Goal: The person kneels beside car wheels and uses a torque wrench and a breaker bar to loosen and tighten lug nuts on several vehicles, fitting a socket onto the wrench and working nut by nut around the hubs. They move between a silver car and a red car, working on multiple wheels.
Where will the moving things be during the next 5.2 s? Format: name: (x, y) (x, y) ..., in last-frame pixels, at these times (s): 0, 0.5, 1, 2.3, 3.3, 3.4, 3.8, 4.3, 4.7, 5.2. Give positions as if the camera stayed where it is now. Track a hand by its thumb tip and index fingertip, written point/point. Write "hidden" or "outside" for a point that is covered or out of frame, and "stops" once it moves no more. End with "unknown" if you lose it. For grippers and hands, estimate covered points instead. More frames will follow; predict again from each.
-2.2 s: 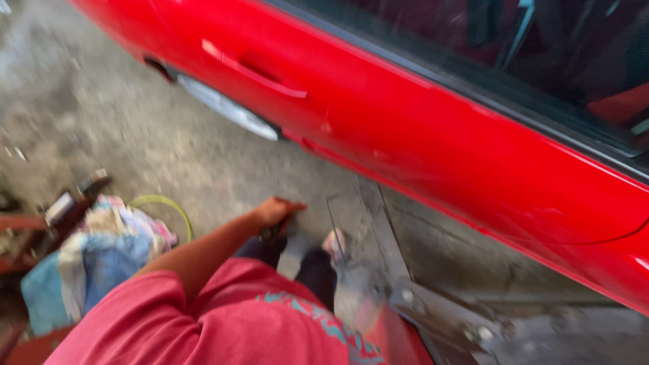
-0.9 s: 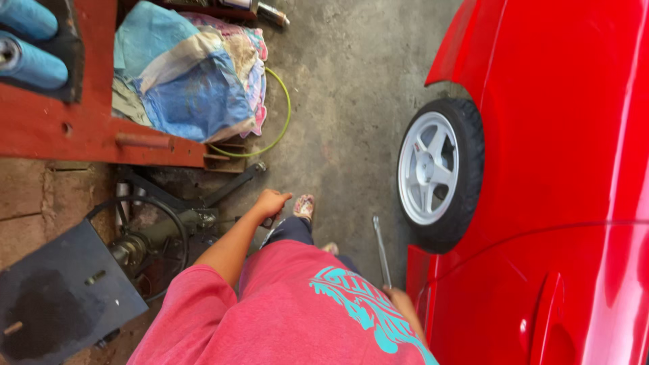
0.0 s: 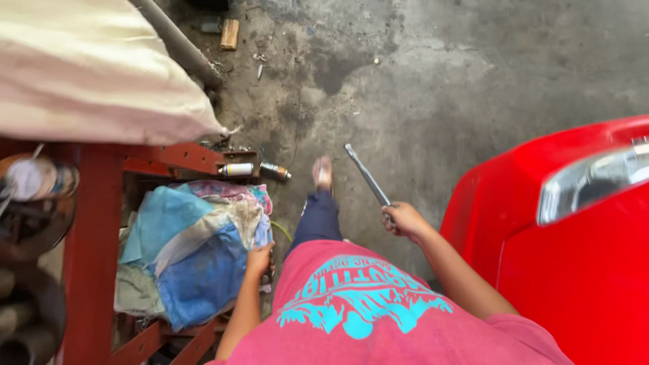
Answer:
chrome torque wrench: (371, 184) (369, 32) outside outside outside outside outside outside outside outside
steel breaker bar: (280, 246) (294, 108) outside outside hidden hidden hidden hidden hidden hidden
left hand: (278, 235)/(277, 250) (301, 44)/(294, 60) outside outside outside outside outside outside outside outside
right hand: (385, 209)/(385, 217) (378, 49)/(379, 58) outside outside outside outside outside outside outside outside

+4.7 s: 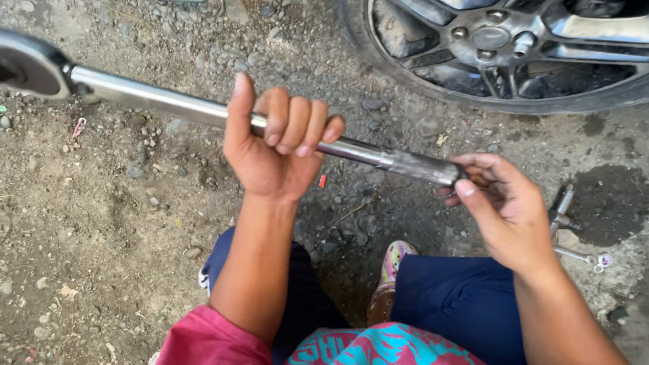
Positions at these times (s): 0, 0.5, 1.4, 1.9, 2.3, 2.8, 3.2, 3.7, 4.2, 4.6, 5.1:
chrome torque wrench: (266, 125) (237, 128) (269, 131) (272, 125) (276, 121) (287, 120) (309, 104) (326, 107) (331, 111) (334, 110) (338, 109)
left hand: (233, 77)/(264, 147) (204, 85)/(241, 141) (227, 86)/(283, 130) (229, 85)/(293, 133) (238, 83)/(300, 130) (251, 77)/(314, 115) (234, 78)/(345, 70) (258, 73)/(373, 60) (257, 81)/(358, 55) (293, 75)/(357, 51) (306, 77)/(345, 60)
right hand: (461, 184)/(453, 163) (427, 208)/(409, 200) (410, 224)/(385, 229) (405, 232)/(384, 228) (405, 231)/(386, 229) (406, 225)/(382, 222) (390, 214)/(357, 215) (380, 210)/(361, 251) (385, 205)/(377, 256) (399, 201)/(372, 229) (405, 196)/(375, 224)

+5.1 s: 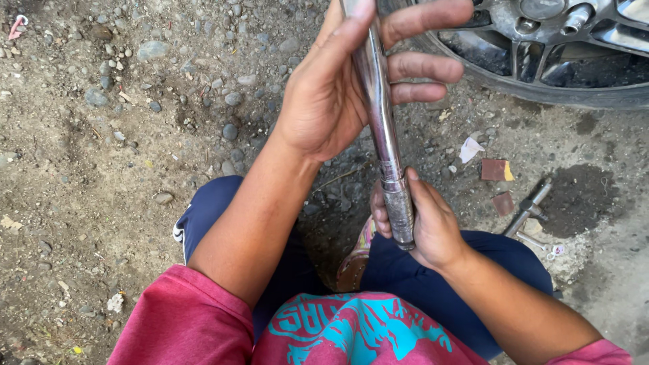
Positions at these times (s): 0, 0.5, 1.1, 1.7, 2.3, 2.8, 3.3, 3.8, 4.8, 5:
chrome torque wrench: (369, 56) (376, 57) (370, 56) (372, 60) (316, 50) (251, 35) stops
left hand: (350, 1)/outside (349, 3)/(388, 19) (348, 9)/(374, 18) (349, 12)/(377, 24) outside/(303, 21) outside/(210, 15) outside/(213, 16) outside/(219, 9) outside/(214, 10) outside/(220, 6)
right hand: (416, 171)/(378, 196) (419, 169)/(381, 196) (422, 173)/(384, 208) (415, 184)/(375, 211) (412, 190)/(378, 190) (399, 206)/(391, 208) (412, 214)/(409, 197) (418, 203)/(402, 202) (413, 212)/(417, 197) (417, 214)/(431, 193)

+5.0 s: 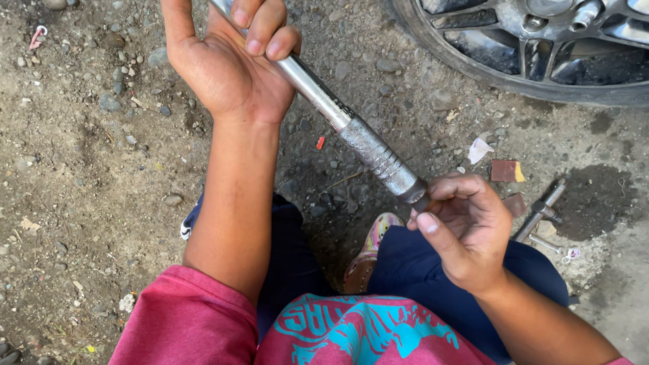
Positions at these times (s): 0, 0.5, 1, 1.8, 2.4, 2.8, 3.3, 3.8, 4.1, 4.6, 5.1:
chrome torque wrench: (259, 41) (279, 38) (340, 33) (412, 84) outside outside outside outside outside outside outside
left hand: outside/(225, 12) outside (298, 31)/(378, 102) (433, 47)/(430, 88) (577, 71)/(598, 80) (590, 47)/(605, 60) (590, 50)/(592, 76) (593, 49)/(588, 80) (589, 55)/(575, 85) (475, 23)/(502, 35) (475, 9)/outside
right hand: (423, 216)/(437, 194) (417, 200)/(401, 174) (385, 176)/(394, 157) (441, 166)/(460, 141) outside outside outside outside (633, 122)/(644, 128) outside outside

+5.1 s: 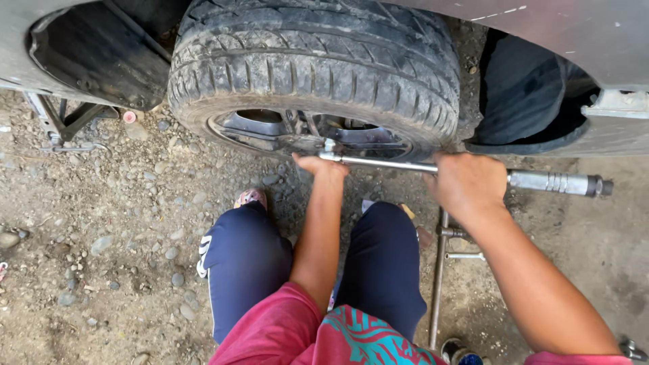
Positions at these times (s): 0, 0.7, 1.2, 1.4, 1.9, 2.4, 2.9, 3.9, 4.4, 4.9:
chrome torque wrench: (456, 172) (441, 164) (428, 167) (427, 166) (429, 172) (420, 165) (399, 149) (395, 143) (416, 159) (417, 159)
left hand: (289, 150)/(313, 127) (287, 135)/(309, 118) (291, 147)/(311, 158) (300, 144)/(317, 156) (310, 143)/(324, 157) (318, 147)/(320, 147) (305, 135)/(309, 147) (298, 135)/(312, 152) (318, 131)/(327, 153) (309, 134)/(305, 144)
right hand: (425, 179)/(441, 173) (437, 174)/(461, 173) (434, 174)/(451, 173) (434, 174)/(448, 175) (439, 184)/(451, 180) (428, 178)/(429, 174) (443, 159)/(440, 155) (428, 147)/(425, 144) (425, 166)/(430, 163) (419, 171)/(436, 169)

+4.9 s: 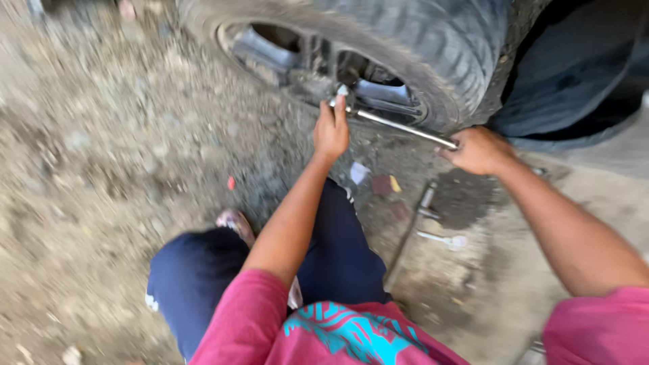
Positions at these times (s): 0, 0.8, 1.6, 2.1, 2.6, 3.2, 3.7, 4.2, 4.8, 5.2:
chrome torque wrench: (441, 141) (410, 139) (409, 135) (410, 139) (397, 137) (398, 141) (411, 132) (411, 120) (417, 133) (408, 131)
left hand: (344, 85)/(333, 95) (342, 110)/(335, 120) (428, 225)/(433, 221) (451, 207)/(457, 204) (459, 210)/(464, 207) (486, 208)/(490, 204) (491, 228)/(496, 224) (493, 224)/(499, 219) (485, 234)/(494, 229) (477, 195)/(480, 194)
right hand: (436, 153)/(453, 155) (408, 158)/(436, 156) (397, 153)/(423, 148) (389, 151)/(409, 148) (384, 150)/(396, 143) (386, 162)/(408, 162) (413, 154)/(437, 153) (419, 137)/(432, 138) (414, 151)/(435, 151) (406, 156)/(431, 147)

